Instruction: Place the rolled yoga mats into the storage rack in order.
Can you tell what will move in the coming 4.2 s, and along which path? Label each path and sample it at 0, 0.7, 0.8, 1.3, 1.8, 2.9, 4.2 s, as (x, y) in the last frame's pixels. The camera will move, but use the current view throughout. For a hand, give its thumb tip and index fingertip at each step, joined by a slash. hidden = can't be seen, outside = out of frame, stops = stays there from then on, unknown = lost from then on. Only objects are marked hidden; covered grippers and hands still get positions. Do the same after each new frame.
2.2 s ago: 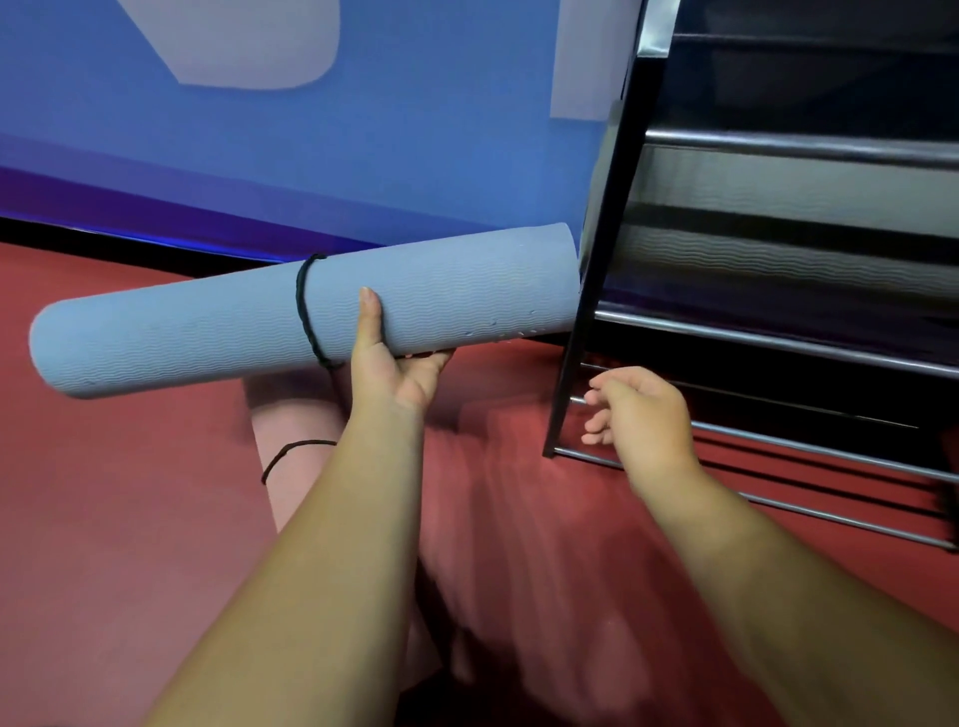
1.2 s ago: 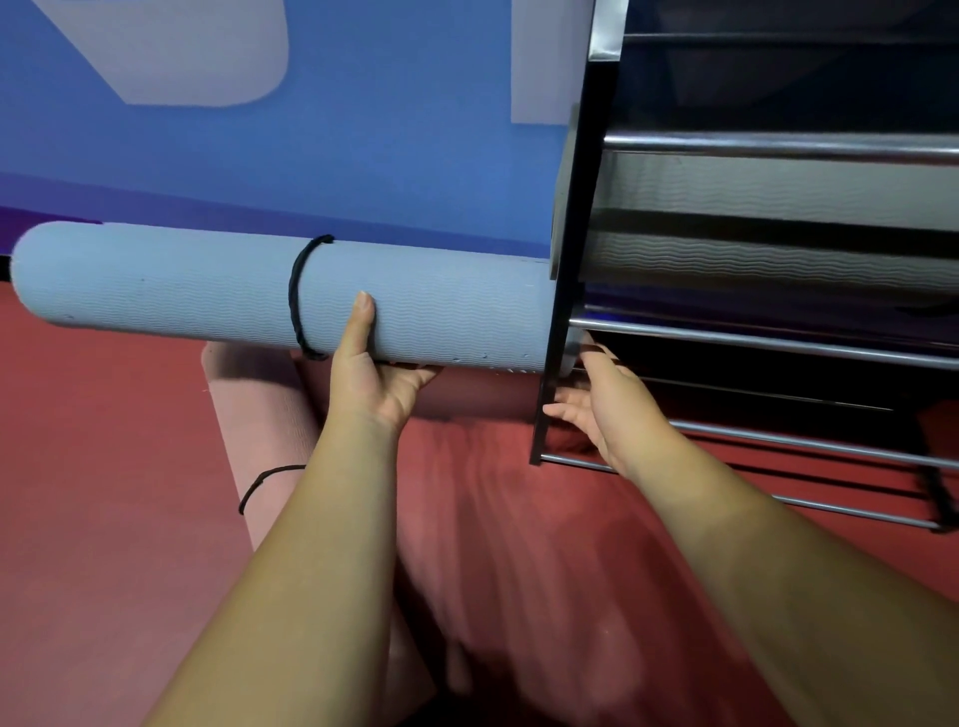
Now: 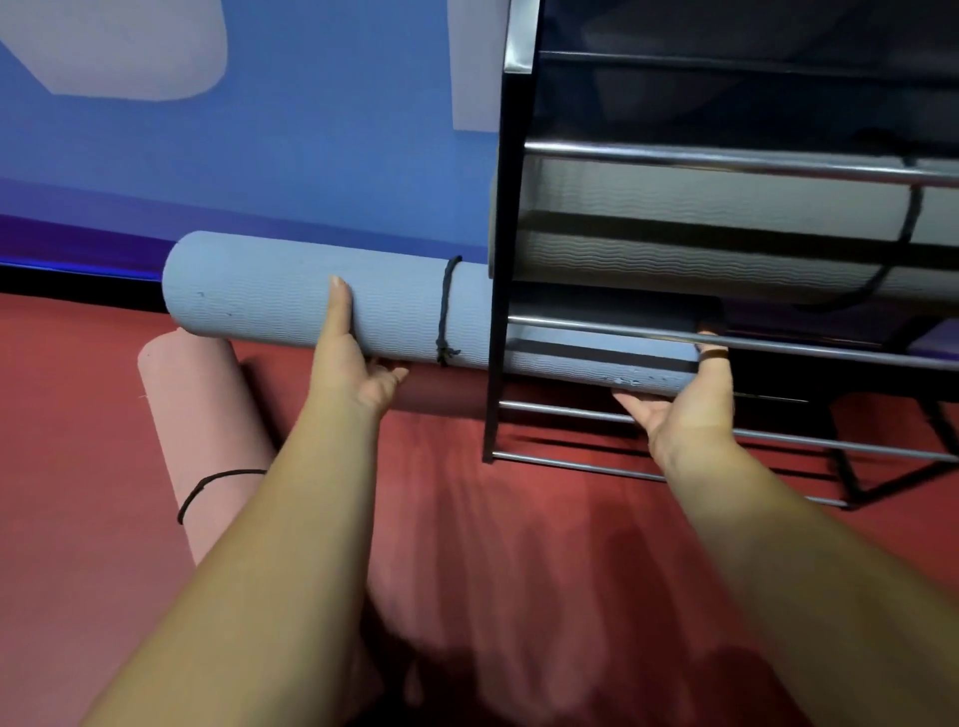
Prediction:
rolled light blue yoga mat: (445, 312) (568, 339) (584, 339) (699, 350) (741, 356) (784, 360) (669, 362)
rolled pink yoga mat: (225, 492) (225, 492) (225, 492) (225, 492) (225, 492) (225, 492) (313, 484)
left hand: (340, 279)/(367, 293) (417, 323)/(449, 374) (450, 354)/(470, 397) (596, 369)/(597, 387) (596, 338)/(587, 336) (586, 309)/(595, 335) (248, 488)/(242, 528)
right hand: (693, 326)/(678, 348) (680, 316)/(652, 337) (701, 318)/(667, 343) (828, 332)/(771, 355) (878, 325)/(815, 350) (810, 358)/(778, 377) (359, 498)/(386, 534)

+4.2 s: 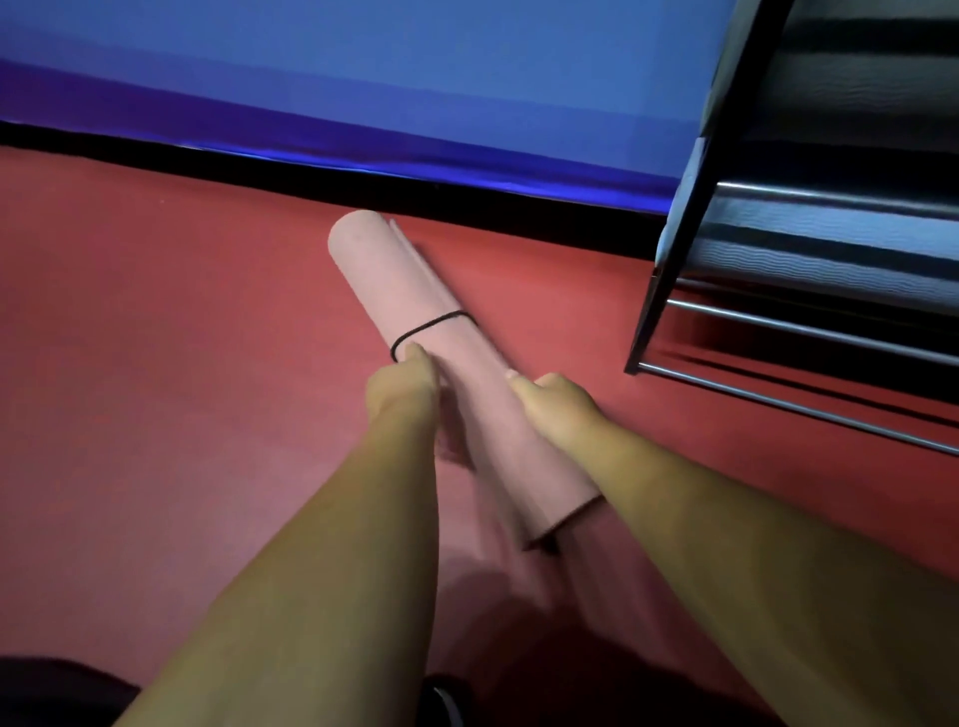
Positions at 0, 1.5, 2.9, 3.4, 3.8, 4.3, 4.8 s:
rolled pink yoga mat: (457, 367) (468, 243) (578, 279) (588, 270) (586, 275) (633, 293) (715, 328)
left hand: (414, 351)/(404, 386) (560, 238)/(567, 266) (536, 250)/(563, 280) (569, 270)/(570, 289) (547, 274)/(540, 314) (561, 260)/(565, 301) (647, 297)/(656, 325)
right hand: (508, 376)/(529, 413) (688, 400)/(679, 400) (788, 322)/(767, 334) (728, 308)/(708, 332) (735, 300)/(717, 335) (826, 314)/(785, 344) (810, 316)/(761, 354)

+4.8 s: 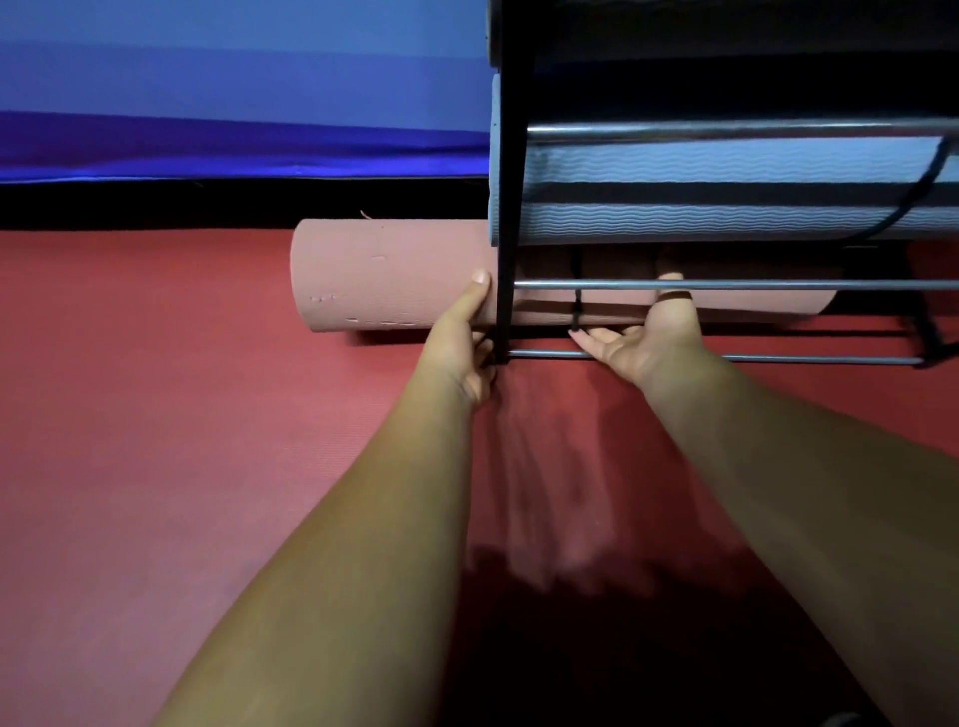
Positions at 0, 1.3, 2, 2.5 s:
rolled pink yoga mat: (572, 294) (730, 296) (741, 296) (772, 297)
left hand: (494, 279)/(512, 307) (573, 299)/(566, 303) (581, 273)/(585, 291) (581, 278)/(582, 282)
right hand: (657, 263)/(621, 309) (830, 250)/(773, 298) (808, 265)/(766, 283) (813, 267)/(793, 288)

